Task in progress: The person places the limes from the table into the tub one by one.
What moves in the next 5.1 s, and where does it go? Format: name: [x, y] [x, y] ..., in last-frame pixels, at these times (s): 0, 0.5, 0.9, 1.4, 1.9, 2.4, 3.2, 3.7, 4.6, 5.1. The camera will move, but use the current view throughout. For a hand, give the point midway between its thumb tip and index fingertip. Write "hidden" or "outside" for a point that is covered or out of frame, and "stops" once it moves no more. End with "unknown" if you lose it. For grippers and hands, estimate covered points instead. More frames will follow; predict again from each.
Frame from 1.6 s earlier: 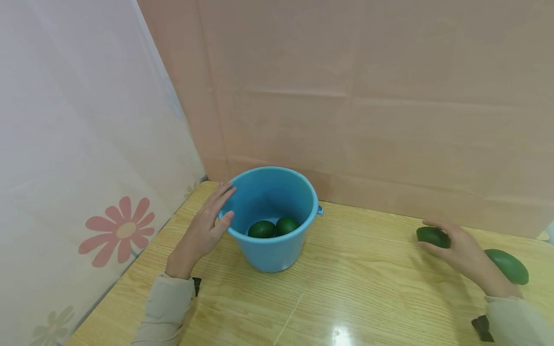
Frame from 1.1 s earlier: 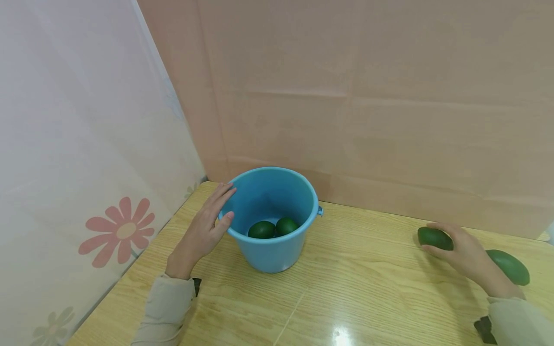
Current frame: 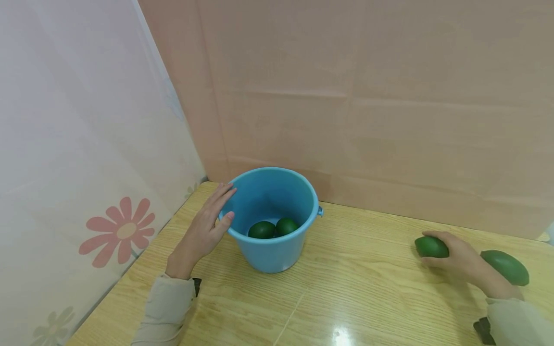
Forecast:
green lime: [432, 247] [432, 248] [431, 246] [428, 242] [422, 239] [415, 235] [398, 226] [389, 221] [372, 214] [361, 211]
right hand: [430, 250] [429, 250] [428, 247] [425, 242] [419, 237] [410, 233] [392, 226] [386, 223] [369, 216] [357, 213]

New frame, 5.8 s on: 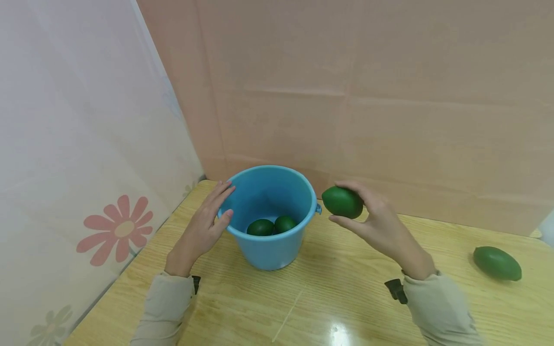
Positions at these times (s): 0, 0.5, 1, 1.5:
green lime: [343, 202] [331, 201] [317, 201] [308, 200]
right hand: [338, 205] [328, 204] [314, 204] [304, 204]

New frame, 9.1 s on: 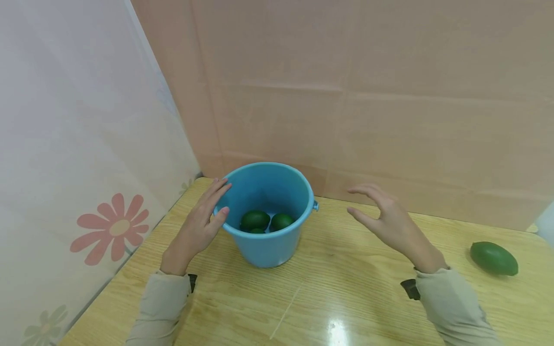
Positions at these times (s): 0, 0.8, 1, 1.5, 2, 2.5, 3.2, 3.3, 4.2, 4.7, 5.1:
right hand: [354, 202] [378, 211] [385, 213] [402, 218] [418, 223] [433, 229] [455, 235] [459, 235] [482, 247] [489, 250] [491, 252]

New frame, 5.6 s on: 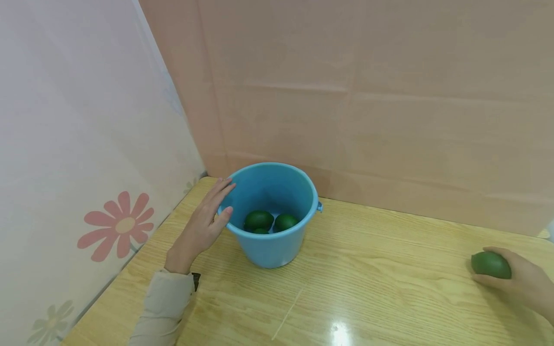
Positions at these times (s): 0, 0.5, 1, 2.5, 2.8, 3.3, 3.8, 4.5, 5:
green lime: [492, 265] [487, 257] [474, 247] [435, 229] [425, 226] [409, 223] [390, 214] [374, 201] [361, 196]
right hand: [491, 265] [488, 257] [473, 247] [429, 230] [420, 228] [406, 223] [391, 214] [374, 202] [360, 199]

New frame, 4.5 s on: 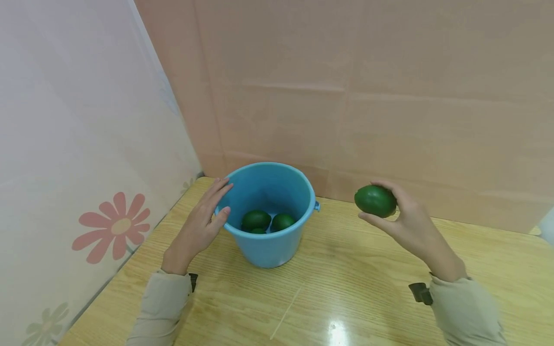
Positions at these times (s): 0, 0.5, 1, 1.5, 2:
green lime: [376, 201] [362, 196] [344, 193] [328, 196] [316, 193]
right hand: [373, 202] [359, 198] [340, 195] [322, 199] [311, 196]

